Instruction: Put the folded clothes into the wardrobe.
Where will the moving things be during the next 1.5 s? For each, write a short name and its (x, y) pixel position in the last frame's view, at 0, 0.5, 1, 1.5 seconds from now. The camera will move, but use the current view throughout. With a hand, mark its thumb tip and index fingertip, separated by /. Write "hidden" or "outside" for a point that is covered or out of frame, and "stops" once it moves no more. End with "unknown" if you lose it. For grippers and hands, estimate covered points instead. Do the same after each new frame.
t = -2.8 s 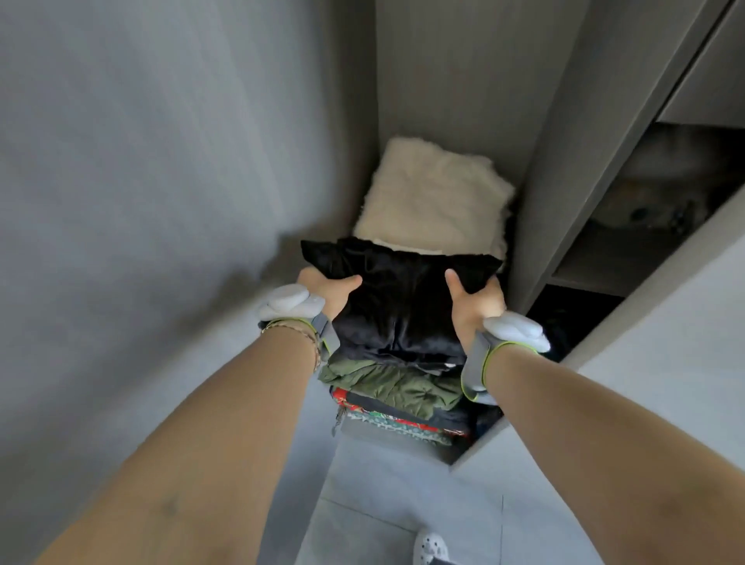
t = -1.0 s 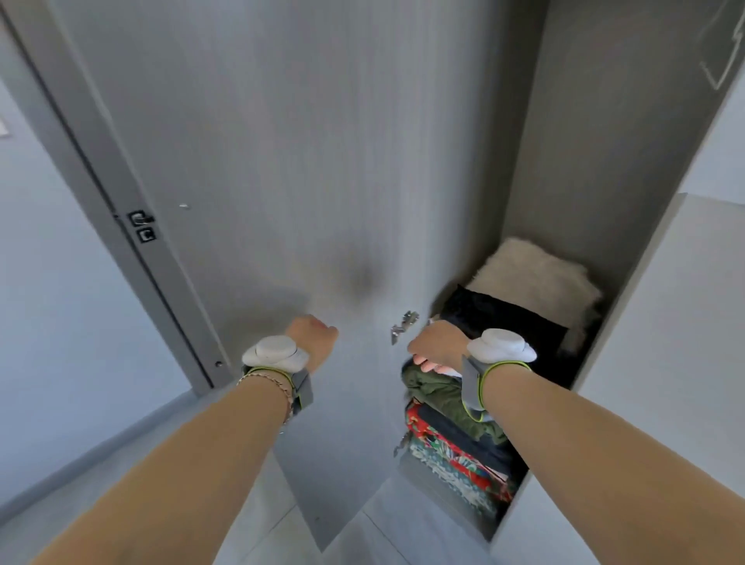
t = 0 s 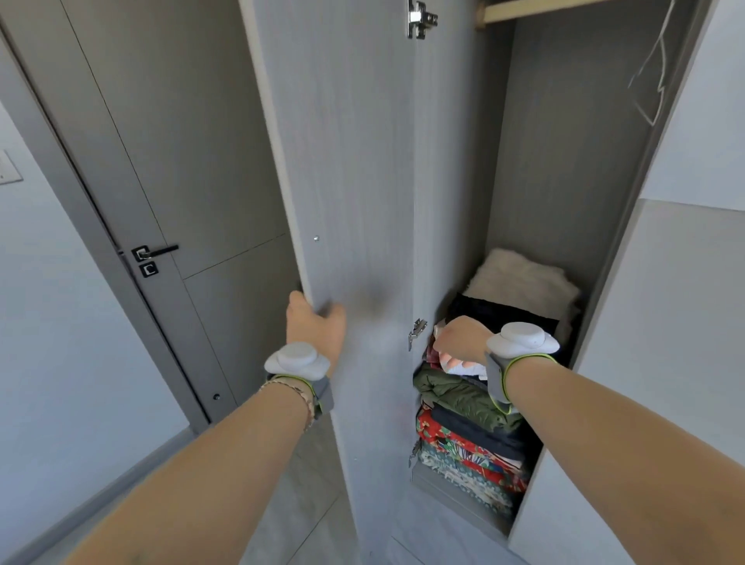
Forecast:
wardrobe door with long metal handle: (349, 245) (482, 225) (521, 181) (516, 173)
left hand: (337, 303)/(321, 305) (507, 298)/(487, 305) (595, 251)/(566, 249) (610, 232)/(585, 238)
right hand: (440, 347)/(436, 352) (535, 360)/(543, 364) (635, 335)/(637, 337) (624, 306)/(633, 304)

